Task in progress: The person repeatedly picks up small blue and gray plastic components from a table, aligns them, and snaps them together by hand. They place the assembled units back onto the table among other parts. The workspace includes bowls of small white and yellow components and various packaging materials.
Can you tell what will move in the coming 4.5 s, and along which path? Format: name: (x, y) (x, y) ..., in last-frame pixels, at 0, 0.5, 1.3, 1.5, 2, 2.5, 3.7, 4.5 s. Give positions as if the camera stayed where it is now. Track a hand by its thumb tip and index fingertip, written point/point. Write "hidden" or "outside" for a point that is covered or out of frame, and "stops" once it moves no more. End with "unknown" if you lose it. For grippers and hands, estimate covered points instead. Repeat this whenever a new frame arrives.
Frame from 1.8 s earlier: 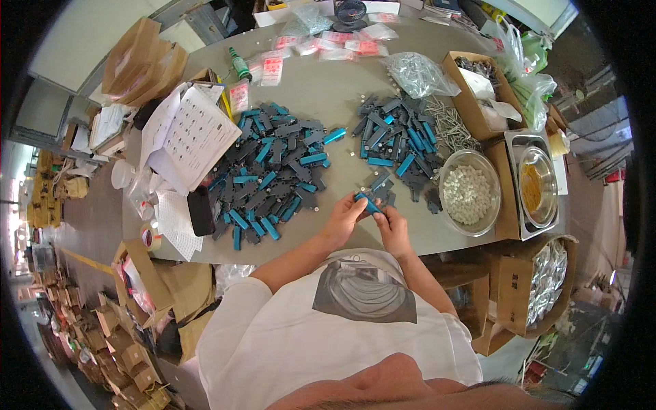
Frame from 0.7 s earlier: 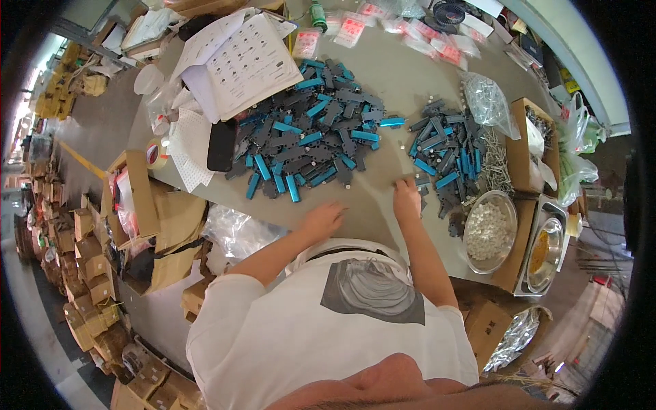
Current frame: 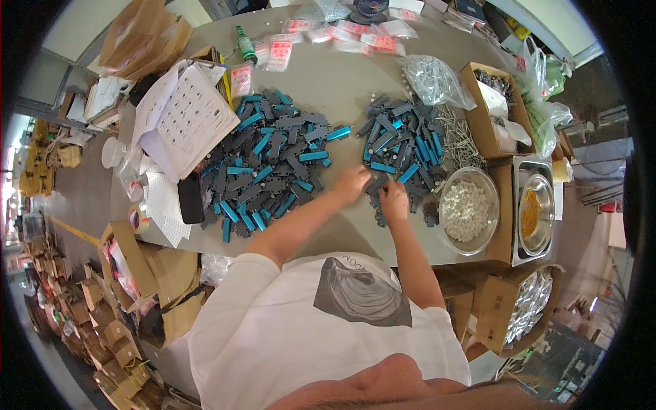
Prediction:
gray plastic housing: (376, 196) (376, 196) (376, 196) (376, 196) (374, 191) (372, 195) (326, 176) hidden
blue and gray plastic bar: (374, 183) (374, 183) (376, 179) (376, 178) (343, 203) (348, 206) hidden hidden
left hand: (364, 180)/(367, 177) (366, 187)/(368, 182) (388, 202)/(389, 192) (370, 188)/(370, 174) (337, 206)/(337, 199) (336, 206)/(340, 201) (312, 186)/(313, 178) (378, 233)/(378, 222)
right hand: (382, 190)/(386, 187) (390, 198)/(394, 194) (437, 204)/(432, 208) (461, 202)/(462, 199) (389, 196)/(386, 189) (382, 199)/(381, 192) (372, 212)/(372, 210) (382, 214)/(372, 221)

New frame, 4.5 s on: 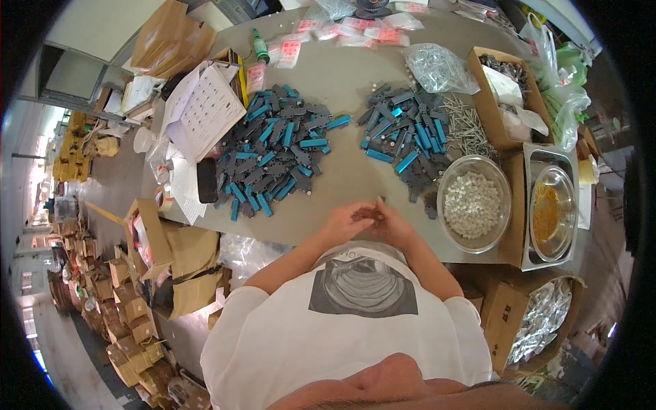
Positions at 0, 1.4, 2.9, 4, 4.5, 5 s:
blue and gray plastic assembly: hidden hidden (345, 217) (335, 229) hidden hidden
left hand: (369, 218)/(371, 209) (363, 195)/(370, 194) (335, 219)/(344, 214) (323, 223)/(333, 220) (302, 151)/(296, 139) (349, 213)/(355, 201)
right hand: (376, 201)/(367, 208) (384, 202)/(385, 197) (358, 216)/(361, 225) (343, 236)/(354, 239) (379, 212)/(393, 199) (374, 209)/(384, 199)

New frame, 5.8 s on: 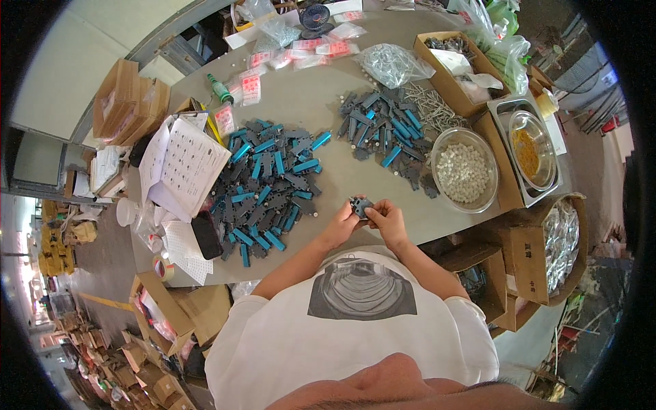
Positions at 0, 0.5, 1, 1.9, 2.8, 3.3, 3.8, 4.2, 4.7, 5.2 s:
gray plastic housing: hidden hidden hidden hidden (370, 217) (368, 216) (364, 224) (300, 153) hidden hidden
blue and gray plastic bar: hidden hidden hidden hidden (333, 172) (333, 172) (333, 172) (333, 172) (337, 172) (357, 205)
gray plastic housing: hidden hidden hidden hidden (417, 195) (417, 195) (417, 195) (417, 190) (399, 208) (372, 203)
left hand: (360, 211)/(364, 198) (362, 209)/(370, 201) (345, 200)/(357, 200) (359, 134)/(352, 126) (355, 206)/(364, 203) (358, 217)/(365, 216) (353, 226)/(362, 219) (294, 170)/(292, 165) (333, 179)/(326, 165) (352, 194)/(360, 198)
right hand: (368, 209)/(372, 211) (368, 209)/(374, 209) (362, 215)/(365, 223) (405, 200)/(410, 195) (383, 211)/(379, 208) (379, 210)/(379, 206) (378, 215)/(382, 222) (408, 198)/(416, 187) (398, 205)/(402, 194) (379, 196)/(381, 193)

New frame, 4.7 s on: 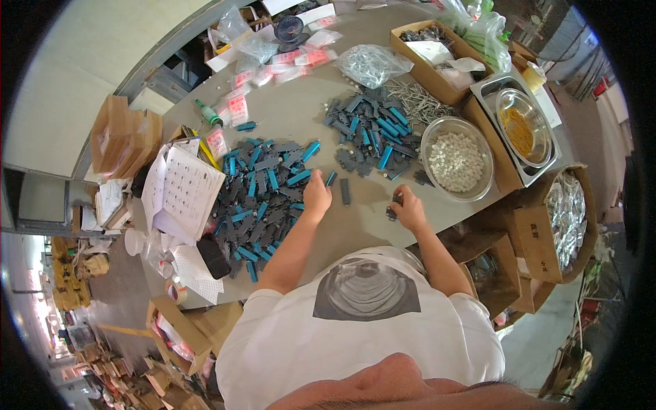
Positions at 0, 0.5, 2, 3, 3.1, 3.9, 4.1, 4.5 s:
blue and gray plastic bar: (330, 179) (351, 210) hidden hidden hidden hidden hidden hidden
blue and gray plastic bar: (345, 192) (345, 192) (345, 192) (334, 210) (336, 208) (347, 209) hidden hidden
gray plastic housing: (395, 207) (365, 206) hidden hidden hidden hidden hidden hidden
gray plastic housing: hidden hidden hidden (352, 177) (353, 181) (354, 211) (352, 214) (349, 215)
left hand: (328, 187)/(319, 174) (347, 200)/(355, 202) (279, 178)/(274, 175) (329, 220)/(331, 212) (330, 219)/(331, 212) (346, 216)/(350, 209) (343, 217)/(347, 209) (339, 218)/(342, 211)
right hand: (394, 204)/(397, 192) (373, 198)/(375, 194) (404, 178)/(404, 163) (357, 184)/(360, 179) (358, 190)/(359, 186) (366, 201)/(368, 198) (363, 206)/(367, 214) (362, 208)/(364, 214)

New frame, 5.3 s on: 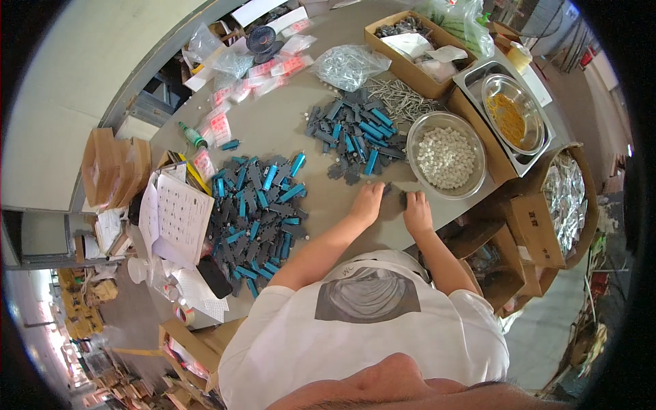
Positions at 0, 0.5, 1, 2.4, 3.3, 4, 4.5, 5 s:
blue and gray plastic bar: (386, 190) (358, 213) hidden hidden hidden hidden hidden hidden
gray plastic housing: (404, 200) (365, 213) (354, 217) hidden hidden hidden hidden hidden
gray plastic housing: hidden hidden hidden (336, 172) (339, 178) (339, 203) (345, 213) (347, 215)
blue and gray plastic bar: hidden hidden hidden hidden (385, 189) (363, 208) (351, 216) (354, 216)
left hand: (378, 198)/(380, 187) (359, 222)/(362, 210) (354, 216)/(360, 211) (327, 181)/(322, 174) (339, 189)/(330, 180) (340, 209)/(336, 200) (346, 223)/(343, 211) (344, 220)/(343, 214)
right hand: (410, 208)/(410, 194) (366, 218)/(365, 213) (362, 223)/(369, 218) (376, 172)/(381, 156) (390, 191)/(386, 175) (372, 213)/(369, 205) (362, 218)/(364, 208) (360, 220)/(368, 211)

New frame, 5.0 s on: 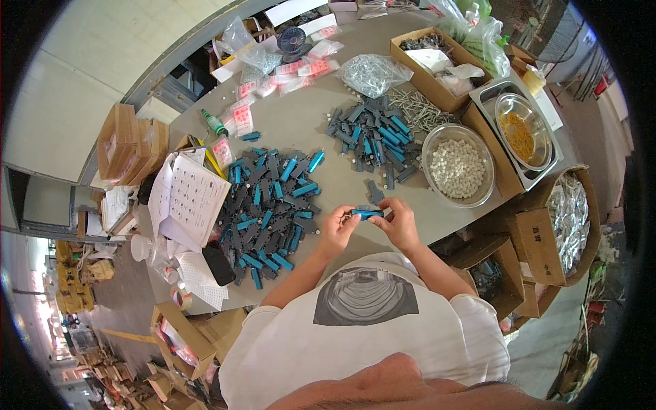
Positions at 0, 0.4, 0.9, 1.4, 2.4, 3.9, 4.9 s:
gray plastic housing: (374, 192) (374, 192) (374, 192) (366, 193) (354, 204) hidden hidden
blue and gray plastic bar: hidden hidden hidden (394, 180) (360, 204) hidden hidden
blue and gray plastic bar: hidden hidden hidden hidden (412, 175) (394, 171) (389, 179)
left hand: (358, 215)/(357, 210) (349, 216)/(352, 214) (338, 194)/(338, 183) (357, 202)/(361, 192) (354, 206)/(351, 199) (370, 176)/(363, 174) (369, 236)/(377, 220)
right hand: (372, 218)/(381, 210) (367, 223)/(375, 227) (387, 184)/(388, 176) (399, 187)/(399, 176) (365, 210)/(371, 206) (403, 195)/(397, 187) (391, 209)/(386, 204)

